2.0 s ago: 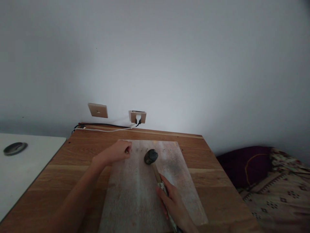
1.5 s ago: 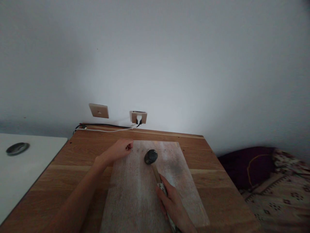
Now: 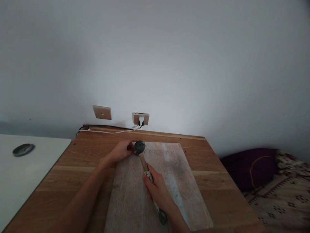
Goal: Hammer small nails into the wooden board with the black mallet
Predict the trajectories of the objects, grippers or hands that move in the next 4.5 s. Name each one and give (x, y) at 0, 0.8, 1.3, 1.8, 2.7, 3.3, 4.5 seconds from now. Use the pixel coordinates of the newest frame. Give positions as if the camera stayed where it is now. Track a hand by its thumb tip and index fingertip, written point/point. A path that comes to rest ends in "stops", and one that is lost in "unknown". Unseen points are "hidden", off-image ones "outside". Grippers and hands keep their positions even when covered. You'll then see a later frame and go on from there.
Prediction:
black mallet with white-wrapped handle: (147, 173) (176, 188) (165, 180) stops
pale wooden board: (154, 184) (154, 184) (154, 184) (166, 180) (196, 179) (197, 179) (155, 179)
left hand: (131, 152)/(138, 143) (137, 149)/(141, 143) (128, 189)/(131, 180) (137, 191)/(137, 180) (180, 209)/(177, 193) (181, 212)/(179, 197) (134, 149)/(139, 144)
right hand: (143, 174)/(141, 166) (177, 184)/(172, 180) (178, 192)/(175, 190) (194, 204)/(196, 191) (240, 216)/(237, 201) (242, 212)/(241, 200) (169, 145)/(170, 142)

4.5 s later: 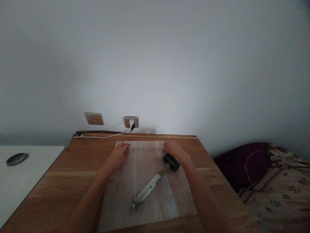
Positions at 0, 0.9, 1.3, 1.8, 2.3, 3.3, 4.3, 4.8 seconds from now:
pale wooden board: (145, 180) (145, 180) (145, 180) (145, 180) (145, 180) (145, 180) (147, 177) (122, 178)
bunch of small nails: hidden hidden hidden hidden hidden (139, 158) (132, 175) (132, 175)
left hand: (126, 152)/(130, 147) (133, 150)/(134, 151) (131, 142)/(134, 147) (139, 150)/(138, 152) (140, 146)/(138, 150) (138, 150)/(142, 151) (127, 188)/(132, 182) (87, 202)/(91, 198)
right hand: (160, 146)/(162, 143) (154, 147)/(155, 144) (157, 141)/(157, 141) (148, 145)/(150, 142) (146, 147)/(148, 145) (142, 147)/(138, 143) (187, 189)/(186, 180) (160, 200)/(161, 186)

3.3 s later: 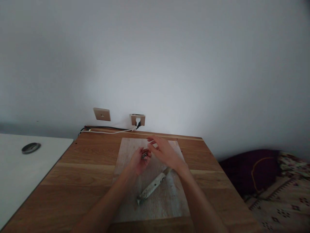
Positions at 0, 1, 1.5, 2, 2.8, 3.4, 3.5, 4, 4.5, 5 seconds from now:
black mallet with white-wrapped handle: (159, 179) (159, 179) (159, 179) (159, 179) (159, 179) (157, 189) (162, 188) (176, 189) (178, 188) (178, 187)
pale wooden board: (150, 175) (152, 175) (128, 173) (101, 172) (139, 183) stops
bunch of small nails: (144, 155) (136, 171) stops
small nail: hidden hidden hidden hidden hidden hidden hidden (147, 152) (164, 153) (163, 152)
left hand: (144, 147)/(148, 149) (133, 183)/(138, 179) (94, 193)/(98, 190) (49, 197)/(57, 187) (107, 189)/(111, 182) (127, 169)/(128, 170) (127, 168)/(128, 171) (144, 155)/(147, 157) (161, 152)/(165, 154) (161, 153)/(164, 153)
right hand: (149, 145)/(145, 140) (192, 190)/(191, 181) (164, 199)/(165, 185) (134, 203)/(132, 187) (172, 200)/(171, 190) (155, 198)/(157, 194) (161, 199)/(162, 198) (174, 189)/(174, 181) (177, 193)/(179, 179) (176, 187)/(175, 180)

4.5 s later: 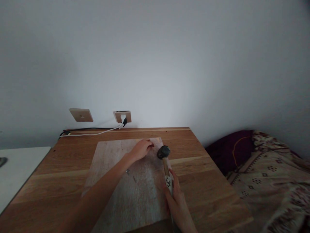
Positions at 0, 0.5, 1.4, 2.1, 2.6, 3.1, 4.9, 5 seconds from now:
black mallet with white-wrapped handle: (168, 179) (169, 178) (163, 166) (162, 169) (166, 175) (166, 174) hidden hidden
left hand: (150, 147)/(154, 149) (151, 148)/(153, 147) (150, 149)/(154, 142) (145, 150)/(149, 145) (137, 183)/(139, 185) (144, 148)/(147, 148) (137, 149)/(141, 147) (138, 148)/(141, 147)
right hand: (166, 184)/(168, 170) (165, 179)/(165, 171) (160, 167)/(160, 160) (159, 169)/(159, 162) (162, 175)/(164, 168) (162, 175)/(164, 168) unknown

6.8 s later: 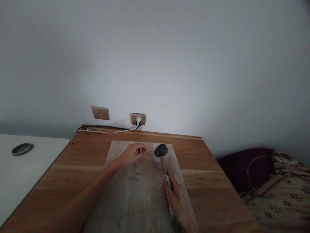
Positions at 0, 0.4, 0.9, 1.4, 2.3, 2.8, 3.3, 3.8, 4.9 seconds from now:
black mallet with white-wrapped handle: (166, 178) (167, 178) (161, 176) (161, 176) (162, 176) (157, 176) (151, 173) (155, 173) (158, 176)
left hand: (143, 153)/(146, 153) (144, 152)/(147, 152) (143, 153)/(147, 149) (135, 159)/(142, 154) (139, 150)/(140, 150) (138, 152)/(140, 152) (138, 153)/(141, 146) (135, 173)/(137, 168) (134, 151)/(138, 152)
right hand: (163, 179)/(165, 172) (163, 179)/(166, 172) (157, 177)/(157, 170) unknown

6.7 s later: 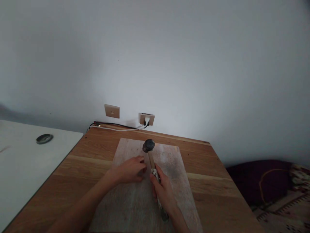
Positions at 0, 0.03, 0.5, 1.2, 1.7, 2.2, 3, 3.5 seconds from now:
black mallet with white-wrapped handle: (154, 172) (154, 172) (159, 173) (154, 172) (147, 169) (152, 170) (154, 173) (141, 168)
small nail: hidden hidden (137, 176) (137, 176) (137, 176) (137, 173) (132, 148) (130, 147)
left hand: (140, 178)/(142, 175) (140, 177)/(142, 176) (133, 150)/(135, 152) (136, 149)/(141, 146) (133, 150)/(138, 143) (133, 176)/(135, 176) (131, 149)/(133, 152) (129, 150)/(133, 143)
right hand: (151, 172)/(151, 164) (151, 172)/(151, 164) (155, 174)/(156, 166) (150, 174)/(150, 165) (143, 171)/(143, 162) (148, 172)/(147, 165) (150, 176)/(151, 165) (138, 170)/(137, 162)

